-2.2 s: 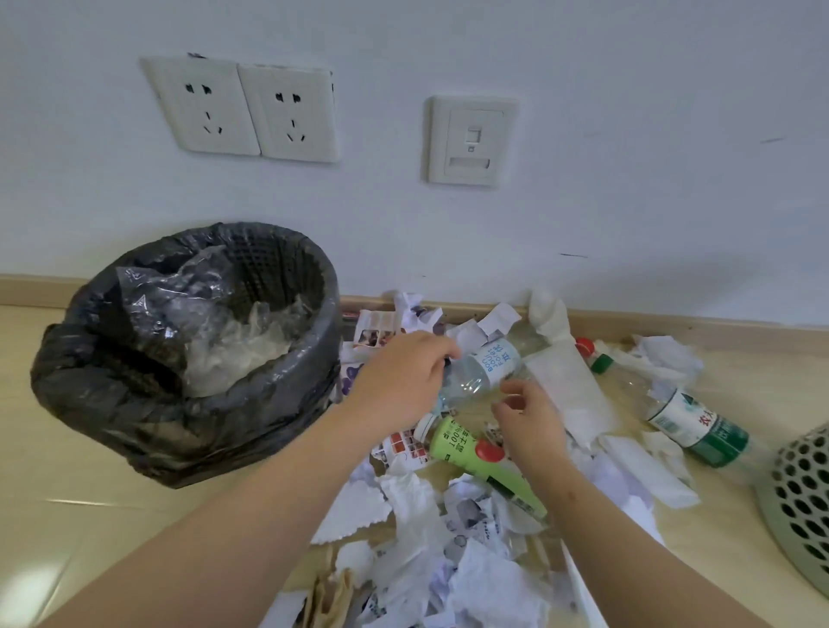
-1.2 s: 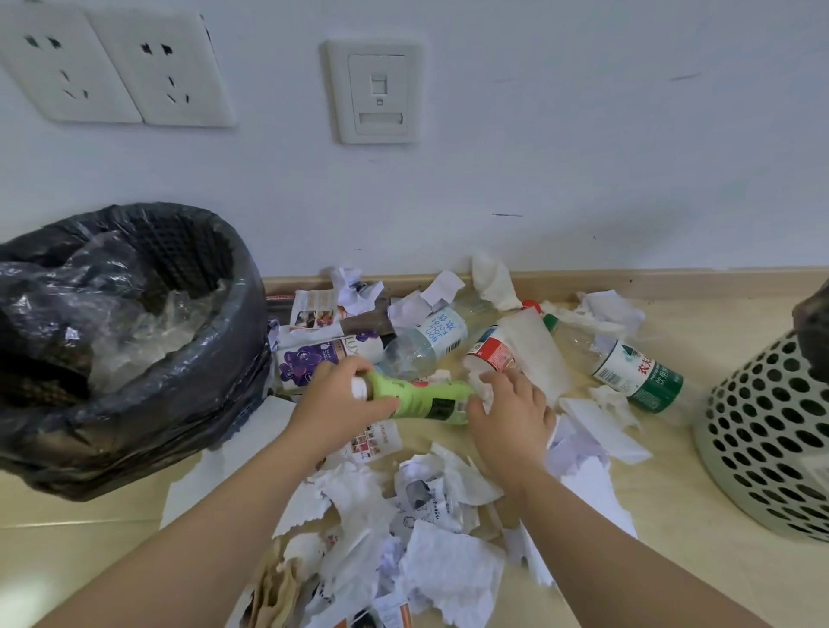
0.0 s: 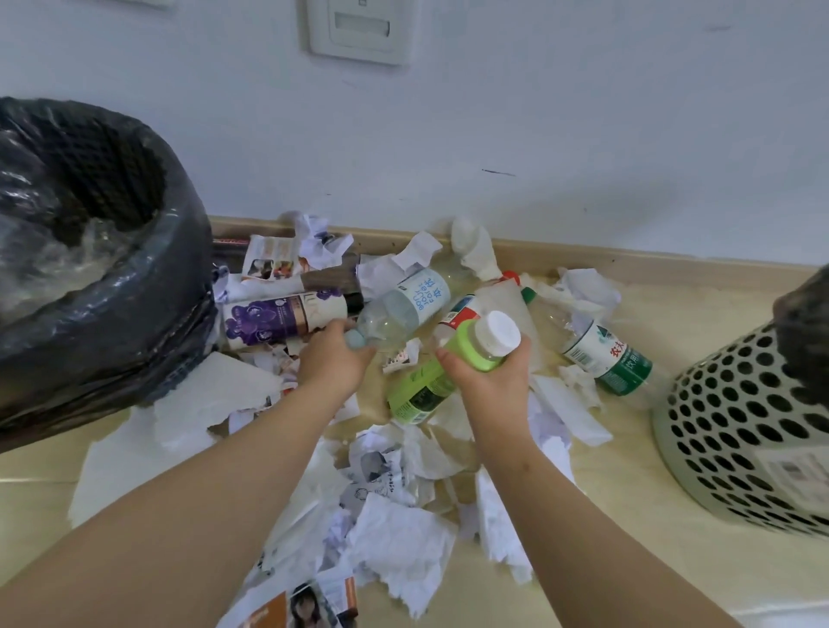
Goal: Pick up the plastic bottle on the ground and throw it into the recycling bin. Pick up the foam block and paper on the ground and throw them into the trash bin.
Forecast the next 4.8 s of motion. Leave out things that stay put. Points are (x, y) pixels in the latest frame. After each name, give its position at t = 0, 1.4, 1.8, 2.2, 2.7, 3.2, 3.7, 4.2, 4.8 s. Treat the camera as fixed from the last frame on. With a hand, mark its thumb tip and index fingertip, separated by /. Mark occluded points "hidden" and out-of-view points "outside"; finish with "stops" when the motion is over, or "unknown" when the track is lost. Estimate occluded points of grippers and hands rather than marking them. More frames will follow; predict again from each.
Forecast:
green bottle with white cap: (447, 370) outside outside hidden hidden hidden hidden hidden hidden
clear bottle with blue label: (412, 300) outside outside hidden hidden hidden hidden hidden hidden
small white foam piece: (508, 518) (508, 518) (508, 518) (508, 518) (508, 518) (511, 525) (475, 515) (425, 467) (351, 407)
orange flyer with portrait photo: (298, 606) (298, 606) (298, 606) (298, 606) (298, 606) (298, 606) outside (305, 592) (305, 592)
left hand: (375, 338)/(354, 323) outside outside outside (815, 248)/outside (410, 493)/(425, 470) (311, 626)/(381, 529) (360, 443)/(348, 384) (325, 407)/(322, 411)
right hand: (438, 347)/(485, 323) outside outside outside outside (505, 506)/(514, 434) (454, 490)/(483, 427) (457, 414)/(472, 378) (454, 439)/(456, 433)

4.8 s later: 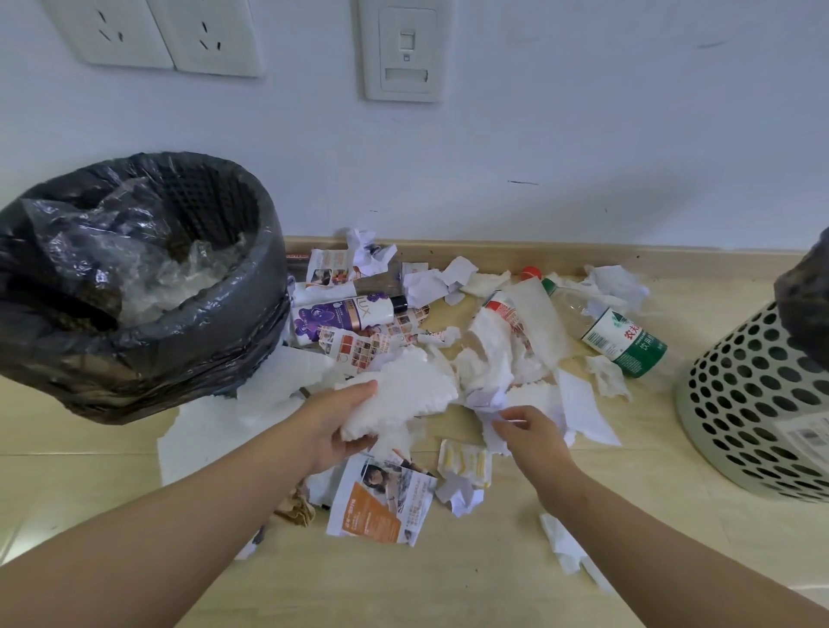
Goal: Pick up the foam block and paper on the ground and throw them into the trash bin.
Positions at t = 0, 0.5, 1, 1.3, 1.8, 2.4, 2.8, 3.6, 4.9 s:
small white foam piece: (402, 392) (415, 429) (403, 384) (385, 390) (393, 389) (419, 335) (404, 368) (101, 161) (153, 323)
small white foam piece: (535, 403) (533, 409) (528, 429) (522, 462) (528, 419) (464, 370) (416, 433) (174, 262) (223, 309)
left hand: (383, 386)/(379, 393) (413, 473)/(404, 395) (393, 416)/(393, 387) (361, 391)/(367, 370) (365, 392)/(371, 374) (405, 339)/(397, 336) (398, 356)/(379, 340) (120, 165)/(85, 148) (145, 332)/(172, 301)
right hand: (495, 416)/(496, 413) (505, 458)/(511, 402) (506, 463)/(516, 429) (509, 429)/(514, 394) (530, 446)/(525, 399) (479, 326)/(474, 321) (421, 341)/(446, 336) (189, 170)/(213, 170) (242, 331)/(221, 286)

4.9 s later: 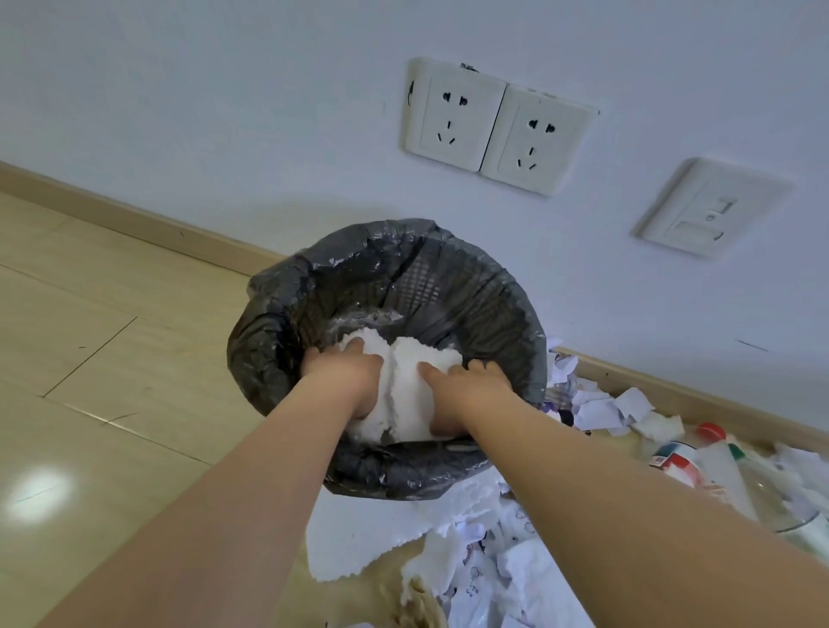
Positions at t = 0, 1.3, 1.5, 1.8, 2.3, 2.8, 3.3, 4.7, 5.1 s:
small white foam piece: (369, 382) (364, 345) stops
small white foam piece: (421, 382) (435, 345) stops
orange flyer with portrait photo: hidden outside outside outside (644, 556) (643, 576) (634, 539) (671, 568) (664, 553)
flyer scrap with red picture grid: (576, 483) (576, 483) (576, 483) (576, 483) (576, 483) (576, 483) (576, 483) (550, 506) (646, 511)
left hand: (356, 387)/(375, 358) outside/(544, 613) outside/(540, 577) (541, 605)/(552, 598) (601, 541)/(617, 539) (609, 561)/(630, 548) (592, 526)/(613, 514) (540, 482)/(535, 480) (603, 461)/(610, 473)
right hand: (439, 414)/(421, 357) outside/(589, 625) outside/(595, 616) outside/(625, 621) (671, 550)/(649, 531) (639, 534)/(652, 528) (623, 510)/(616, 500) (679, 556)/(668, 545) (651, 518)/(640, 501)

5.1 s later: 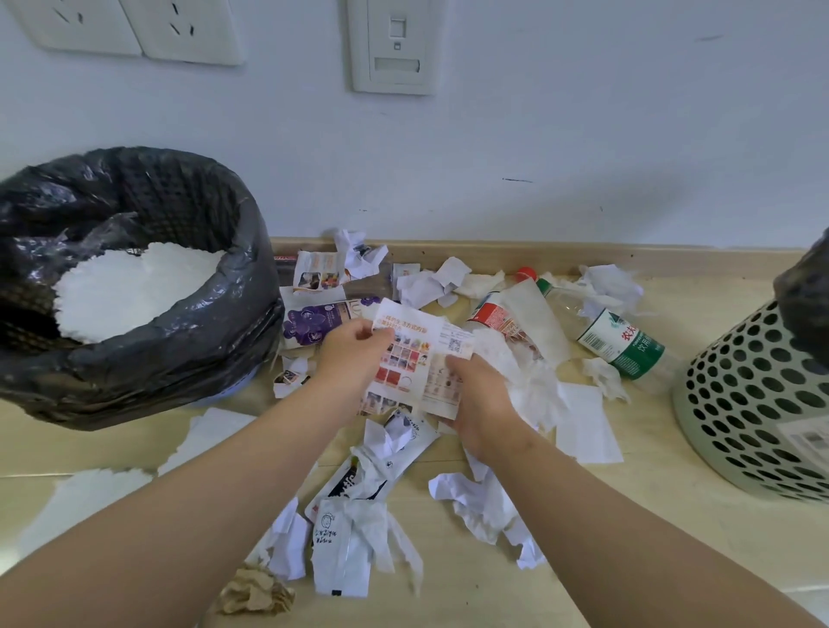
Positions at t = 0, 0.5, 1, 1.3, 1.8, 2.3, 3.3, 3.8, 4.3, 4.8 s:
orange flyer with portrait photo: (443, 386) (451, 376) (467, 404) (468, 404) (470, 398) (387, 373) (153, 296) (103, 285) stops
flyer scrap with red picture grid: (414, 356) (428, 386) (441, 416) (441, 417) (456, 404) (428, 317) (172, 285) (160, 284) stops
flyer scrap with QR codes: (389, 342) (389, 342) (397, 348) (374, 371) (373, 370) (389, 325) (170, 258) (156, 252) stops
white sachet with cartoon drawings: (408, 435) (408, 435) (408, 435) (408, 435) (408, 435) (408, 435) (408, 435) (408, 435) (400, 444) (434, 407)
black and green snack packet: (350, 482) (350, 482) (350, 482) (350, 482) (350, 482) (350, 482) (350, 482) (350, 482) (333, 491) (319, 481)
left hand: (388, 328)/(394, 336) (386, 354)/(388, 356) (373, 381)/(379, 347) (369, 393)/(373, 374) (355, 359)/(365, 369) (378, 321)/(356, 307) (97, 241)/(72, 200) (309, 290)/(325, 280) (302, 579)/(316, 541) (331, 490)/(340, 442)
right hand: (445, 362)/(436, 352) (438, 388)/(438, 367) (452, 418)/(441, 401) (456, 422)/(442, 406) (472, 414)/(465, 397) (419, 320)/(403, 320) (299, 290)/(294, 285) (358, 350)/(355, 351) (390, 494)/(377, 470) (427, 483)/(402, 444)

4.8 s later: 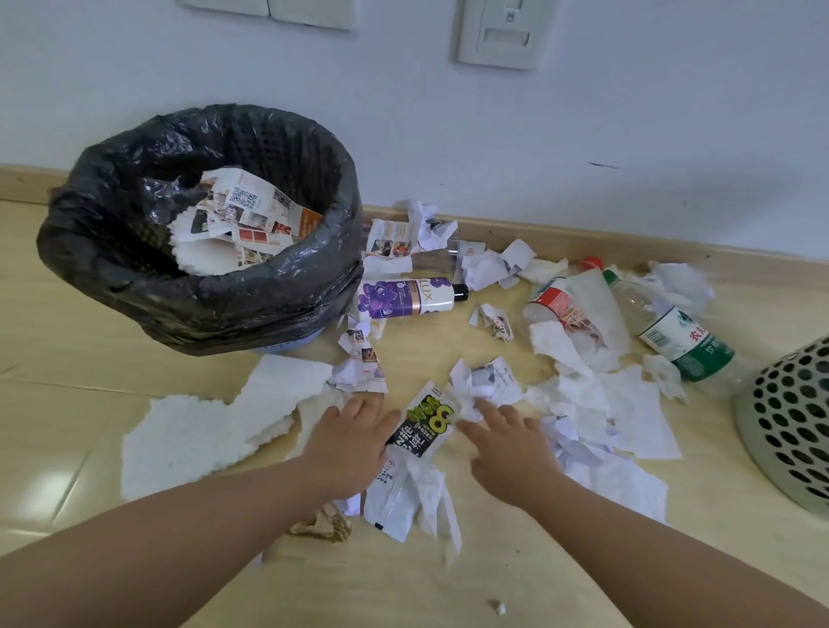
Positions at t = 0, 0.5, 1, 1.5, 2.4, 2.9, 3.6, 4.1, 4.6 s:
white sachet with small logo: (391, 496) (402, 491) (394, 458) (431, 432) (467, 418) (478, 404) (548, 431) (558, 382) (581, 392)
white sachet with cartoon drawings: (492, 383) (492, 383) (492, 383) (492, 383) (492, 383) (492, 383) (492, 383) (492, 383) (512, 370)
angular white foam slab: (278, 392) (278, 392) (278, 392) (278, 392) (278, 392) (276, 382) (406, 385) (395, 403) (384, 422)
long white tissue strip: (437, 502) (437, 502) (429, 502) (467, 568) stops
left hand: (387, 444)/(397, 402) (398, 494)/(430, 437) (400, 440)/(406, 424) (435, 418)/(423, 416) (339, 384)/(344, 379) (277, 397)/(279, 387) (378, 430)/(369, 387) (465, 351)/(481, 342) (504, 394)/(496, 376)
right hand: (479, 450)/(455, 411) (507, 441)/(490, 401) (485, 432)/(476, 394) (447, 425)/(455, 437) (496, 419)/(495, 429) (509, 413)/(497, 409) (580, 437)/(570, 440) (581, 396)/(572, 404) (599, 411)/(595, 417)

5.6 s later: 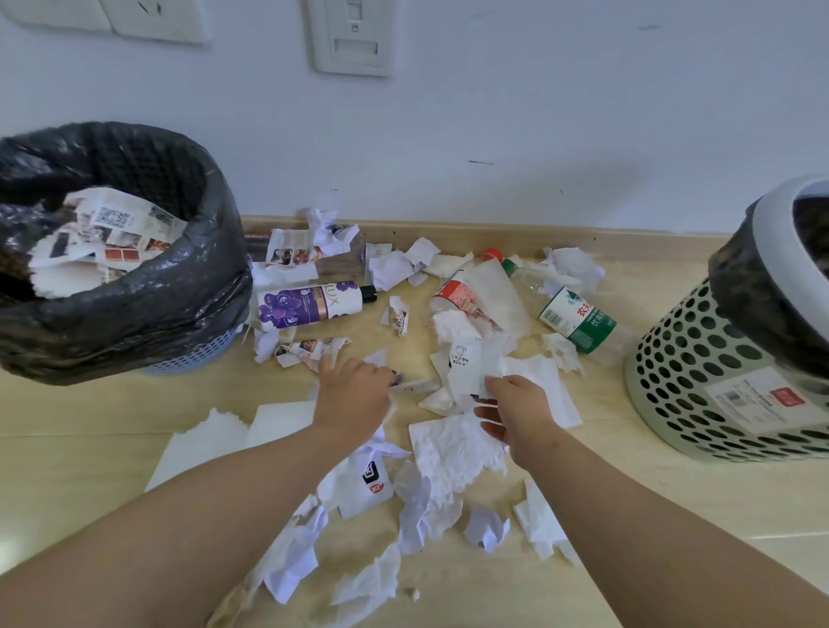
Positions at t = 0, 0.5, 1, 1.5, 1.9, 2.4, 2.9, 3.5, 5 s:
white sachet with small logo: (473, 368) (463, 339) (456, 319) (416, 316) (363, 290) (190, 154) (99, 225) hidden hidden
white sachet with cartoon drawings: (409, 385) (422, 375) (401, 362) (380, 362) (325, 321) (129, 190) (63, 266) stops
angular white foam slab: (281, 423) (281, 423) (281, 423) (281, 423) (281, 423) (281, 423) (281, 423) (281, 423) (310, 416)
left hand: (382, 375)/(386, 371) (381, 363)/(389, 372) (359, 337)/(375, 324) (393, 339)/(374, 323) (343, 304)/(323, 288) (164, 180)/(139, 154) (47, 231)/outside (256, 237)/(269, 224) (337, 375)/(309, 328)
right hand: (487, 382)/(482, 386) (451, 367)/(455, 372) (440, 358)/(456, 359) (395, 352)/(415, 357) (364, 318)/(382, 316) (247, 191)/(255, 192) (236, 250)/(235, 243) (330, 291)/(326, 286) (379, 430)/(381, 390)

